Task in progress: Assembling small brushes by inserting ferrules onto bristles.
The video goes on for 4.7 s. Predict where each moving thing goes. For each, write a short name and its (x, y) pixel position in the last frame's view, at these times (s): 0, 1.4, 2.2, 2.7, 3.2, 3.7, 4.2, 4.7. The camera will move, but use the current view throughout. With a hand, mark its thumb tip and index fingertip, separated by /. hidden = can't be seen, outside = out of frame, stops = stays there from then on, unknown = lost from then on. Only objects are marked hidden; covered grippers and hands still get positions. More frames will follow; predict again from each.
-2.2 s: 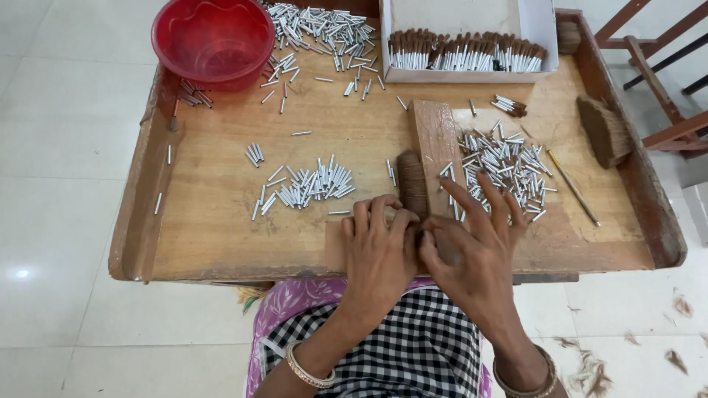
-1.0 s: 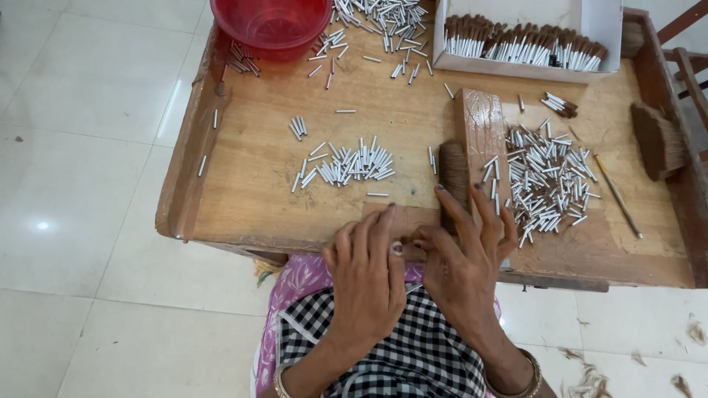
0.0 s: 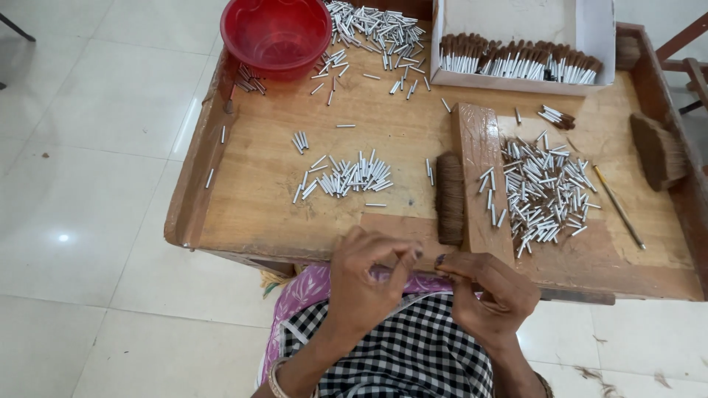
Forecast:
silver metal ferrule: (376, 205) (430, 263) (438, 270) (478, 243) hidden hidden hidden hidden
tuft of brown bristles: hidden hidden hidden hidden hidden (458, 242) (462, 265) (459, 255)
left hand: (424, 260)/(421, 259) (414, 256)/(416, 253) (417, 265)/(423, 266) (423, 263)/(432, 239) (438, 244)/(441, 214) (447, 235)/(446, 211) (454, 259)/(451, 257) (411, 221)/(410, 215)
right hand: (461, 265)/(447, 260) (456, 272)/(450, 256) (463, 270)/(453, 267) (499, 248)/(498, 246) (453, 240)/(456, 231) (470, 251)/(473, 245) (491, 264)/(480, 254) (482, 260)/(470, 251)

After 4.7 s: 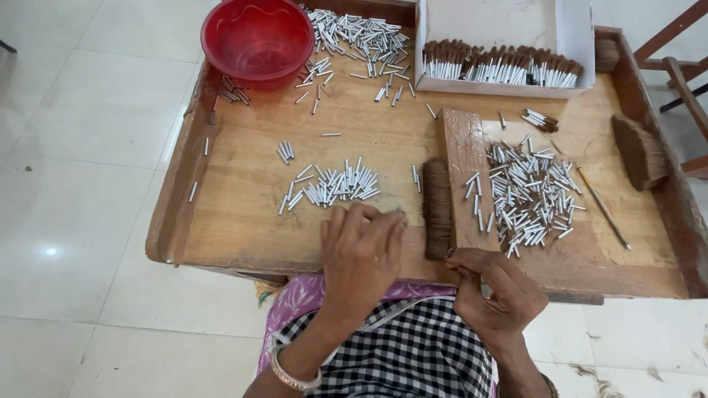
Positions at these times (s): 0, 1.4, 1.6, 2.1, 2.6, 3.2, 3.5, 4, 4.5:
silver metal ferrule: hidden (423, 270) (423, 268) (398, 258) (374, 248) (401, 267) (416, 287) hidden hidden
tuft of brown bristles: (449, 260) (432, 274) (436, 271) (396, 258) (382, 250) (408, 271) (422, 289) hidden hidden
left hand: (400, 227)/(399, 220) (411, 266)/(411, 263) (403, 265)/(404, 262) (376, 265)/(384, 250) (363, 247)/(361, 242) (389, 267)/(394, 267) (399, 280)/(405, 284) (376, 253)/(371, 235) (431, 239)/(429, 232)
right hand: (472, 264)/(460, 255) (456, 278)/(444, 266) (448, 274)/(441, 253) (415, 255)/(404, 255) (398, 249)/(384, 241) (425, 267)/(417, 261) (435, 285)/(429, 281) (525, 252)/(557, 235) (504, 268)/(519, 254)

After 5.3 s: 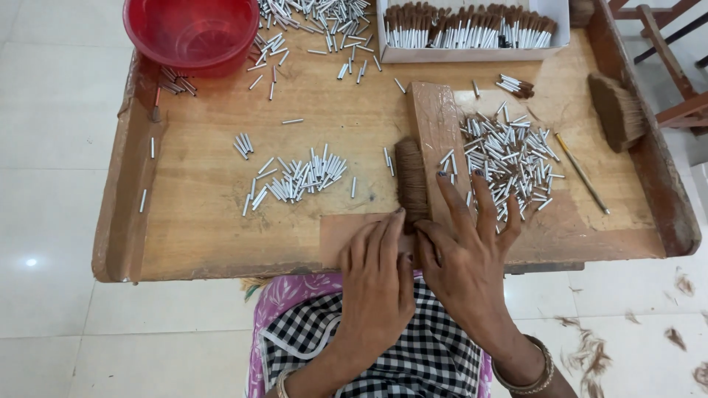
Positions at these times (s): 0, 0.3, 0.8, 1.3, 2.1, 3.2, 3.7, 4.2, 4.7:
silver metal ferrule: hidden hidden hidden hidden (426, 256) (406, 264) (422, 280) hidden hidden
tuft of brown bristles: hidden hidden (439, 251) (430, 272) (435, 259) (415, 268) (429, 281) hidden hidden
left hand: (405, 259)/(396, 213) (411, 238)/(410, 219) (427, 250)/(427, 243) (418, 268)/(419, 260) (407, 252)/(412, 250) (401, 260)/(399, 257) (398, 271)/(404, 273) (403, 249)/(394, 201) (412, 221)/(407, 200)
right hand: (421, 239)/(423, 227) (421, 237)/(427, 225) (447, 257)/(456, 249) (460, 261)/(445, 258) (450, 258)/(446, 255) (441, 272)/(427, 258) (453, 279)/(439, 275) (422, 222)/(421, 211) (434, 239)/(436, 227)

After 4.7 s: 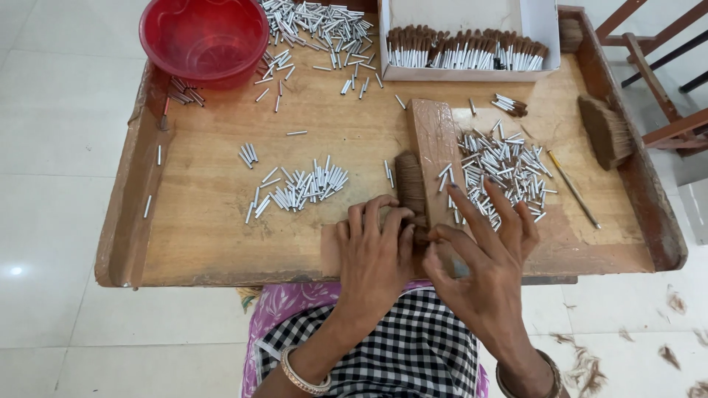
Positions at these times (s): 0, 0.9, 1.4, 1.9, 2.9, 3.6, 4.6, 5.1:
silver metal ferrule: hidden hidden hidden (414, 279) (390, 278) (398, 279) hidden hidden
tuft of brown bristles: (421, 234) (413, 276) (424, 264) (428, 284) (399, 283) (414, 283) hidden hidden
left hand: (409, 233)/(404, 212) (411, 278)/(405, 270) (319, 212)/(320, 211) (391, 277)/(400, 270) (378, 277)/(384, 272) (371, 277)/(377, 277) (407, 252)/(406, 221) (431, 259)/(425, 252)
right hand: (431, 250)/(432, 238) (435, 275)/(426, 263) (446, 268)/(431, 263) (437, 282)/(439, 278) (421, 283)/(414, 275) (426, 285)/(420, 269) (421, 243)/(420, 231) (443, 267)/(449, 260)

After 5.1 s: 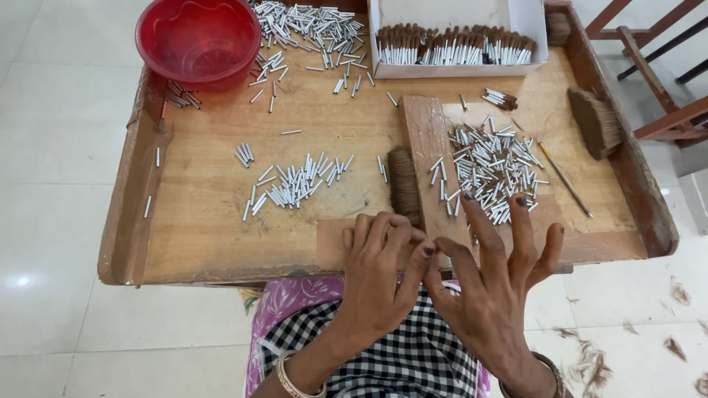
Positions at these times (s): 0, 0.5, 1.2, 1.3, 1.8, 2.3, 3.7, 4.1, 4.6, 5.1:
tuft of brown bristles: (431, 247) (418, 268) (368, 234) (370, 232) (370, 230) (371, 229) (362, 252) (369, 255) (366, 256) (385, 275)
left hand: (425, 245)/(420, 240) (407, 268)/(413, 265) (359, 242)/(355, 236) (371, 243)/(360, 220) (405, 235)/(401, 224) (361, 264)/(346, 220) (346, 254)/(330, 238) (371, 310)/(352, 261) (346, 305)/(320, 256) (374, 276)/(371, 273)
right hand: (438, 254)/(443, 246) (456, 263)/(439, 253) (430, 234)/(426, 213) (411, 237)/(412, 223) (417, 237)/(416, 226) (383, 247)/(381, 238) (380, 281)/(385, 238) (379, 288)/(393, 239) (388, 256)/(374, 249) (390, 279)/(393, 250)

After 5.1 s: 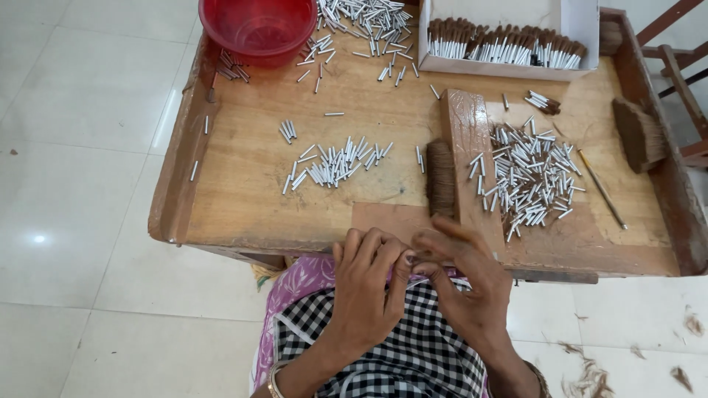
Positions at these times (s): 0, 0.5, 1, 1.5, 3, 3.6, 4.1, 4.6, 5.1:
tuft of brown bristles: (418, 259) (415, 265) (406, 251) (443, 263) (444, 268) hidden hidden hidden hidden
tuft of brown bristles: hidden hidden hidden hidden hidden hidden (454, 231) (452, 251) (429, 247)
left hand: (409, 257)/(403, 255) (410, 265)/(406, 261) (294, 183)/(288, 181) (420, 261)/(424, 259) (421, 261)/(426, 262) (428, 236)/(432, 205) (444, 227)/(447, 218) (441, 246)/(448, 245) (331, 204)/(325, 195)
right hand: (421, 263)/(428, 235) (425, 263)/(416, 252) (431, 250)/(416, 244) (454, 265)/(456, 260) (464, 265)/(457, 260) (443, 224)/(444, 214) (460, 242)/(468, 230) (487, 255)/(472, 242) (452, 248)/(436, 238)

